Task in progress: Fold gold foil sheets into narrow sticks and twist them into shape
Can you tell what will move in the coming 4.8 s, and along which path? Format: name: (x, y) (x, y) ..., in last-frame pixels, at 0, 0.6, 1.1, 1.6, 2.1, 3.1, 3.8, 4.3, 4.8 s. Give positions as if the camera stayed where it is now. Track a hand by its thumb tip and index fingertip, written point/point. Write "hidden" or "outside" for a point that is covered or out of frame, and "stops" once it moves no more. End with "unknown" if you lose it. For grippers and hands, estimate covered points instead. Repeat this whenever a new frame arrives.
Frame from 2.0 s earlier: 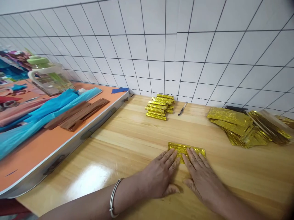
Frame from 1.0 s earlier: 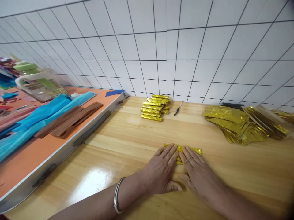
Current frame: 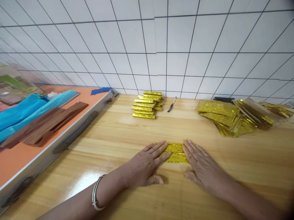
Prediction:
folded gold foil sheet: (176, 153) (175, 152) (177, 152) (178, 153) (179, 153) (176, 152) (177, 153) (176, 153) (180, 167)
left hand: (164, 186)/(172, 154) (162, 185)/(170, 154) (173, 189)/(175, 154) (172, 196)/(177, 158) (171, 195)/(176, 157) (176, 176)/(174, 146) (173, 179)/(174, 148) (174, 184)/(174, 150) outside/(179, 179)

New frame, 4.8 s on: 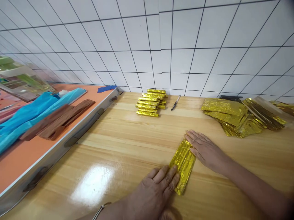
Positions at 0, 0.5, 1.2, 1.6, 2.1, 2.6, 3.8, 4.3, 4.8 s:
folded gold foil sheet: (183, 165) (184, 157) (184, 157) (184, 157) (182, 157) (175, 157) stops
left hand: (177, 219)/(181, 177) (187, 194)/(191, 165) unknown
right hand: (191, 149)/(185, 136) (183, 137)/(178, 126) (184, 136)/(179, 127) (182, 153)/(175, 139) (187, 147)/(180, 137) (183, 152)/(179, 138) (183, 152)/(177, 140) stops

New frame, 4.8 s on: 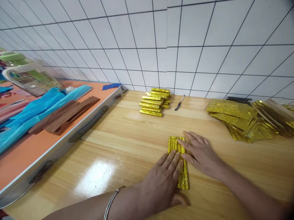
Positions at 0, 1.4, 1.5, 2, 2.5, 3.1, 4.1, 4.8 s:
left hand: (192, 208)/(185, 161) (191, 206)/(185, 163) (191, 209)/(185, 163) outside/(180, 189) outside/(184, 185) outside/(189, 185) outside/(189, 182) outside/(189, 177)
right hand: (184, 154)/(179, 141) (178, 163)/(170, 147) (178, 162)/(170, 146) (178, 159)/(170, 146) (178, 160)/(170, 146) (183, 177)/(172, 148) (177, 170)/(166, 159) (173, 144)/(167, 134)

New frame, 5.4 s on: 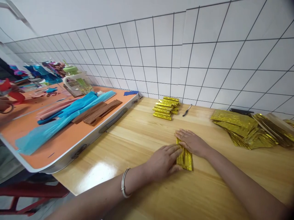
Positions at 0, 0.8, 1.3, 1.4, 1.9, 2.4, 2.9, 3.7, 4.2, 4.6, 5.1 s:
left hand: (183, 171)/(184, 151) (179, 180)/(182, 160) (173, 198)/(182, 174) (174, 194)/(183, 173) (188, 192)/(191, 168) (189, 191)/(192, 167) (184, 149)/(191, 142) (184, 148)/(190, 140) unknown
right hand: (180, 144)/(175, 135) (181, 143)/(175, 135) (181, 143)/(175, 135) (181, 143)/(175, 135) (181, 140)/(177, 130) (193, 158)/(185, 148) (194, 163)/(185, 152) (198, 171)/(189, 160) (201, 190)/(191, 179) (207, 176)/(195, 167) (198, 169)/(188, 167)

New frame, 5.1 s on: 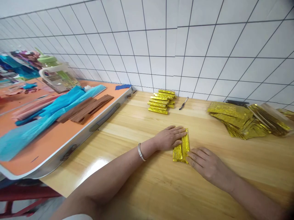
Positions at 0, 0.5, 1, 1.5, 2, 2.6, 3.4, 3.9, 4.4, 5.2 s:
left hand: (182, 143)/(189, 134) (177, 167)/(179, 159) (178, 163)/(180, 160) (181, 161)/(183, 159) (182, 164)/(182, 158) (181, 158)/(181, 158) (181, 157)/(179, 158) (180, 156)/(178, 156) (179, 156)/(177, 152) (185, 169)/(186, 163)
right hand: (196, 162)/(186, 160) (195, 160)/(187, 158) (193, 160)/(187, 158) (191, 159)/(185, 158) (189, 158)/(186, 157) stops

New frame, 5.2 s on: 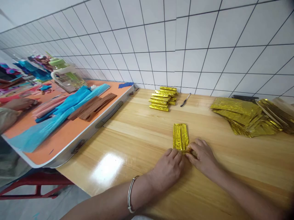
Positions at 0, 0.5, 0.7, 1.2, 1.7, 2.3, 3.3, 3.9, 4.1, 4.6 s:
folded gold foil sheet: (181, 138) (181, 138) (181, 138) (181, 139) (181, 139) (181, 138) (181, 138) (180, 138) (181, 139) (187, 133)
left hand: (183, 165)/(184, 160) (181, 168)/(185, 161) (181, 168)/(184, 162) (182, 167)/(183, 165) (181, 168)/(183, 166) (181, 169)/(182, 167) (177, 182)/(183, 166) (187, 182)/(183, 157) (190, 181)/(185, 158) (187, 163)/(184, 148)
right hand: (188, 153)/(189, 153) (192, 152)/(192, 155) (191, 151)/(192, 155) (192, 153)/(193, 154) (192, 152)/(193, 154) (197, 157)/(189, 153) (192, 163)/(181, 152) (197, 159)/(181, 151) (197, 156)/(182, 150) (203, 156)/(186, 146)

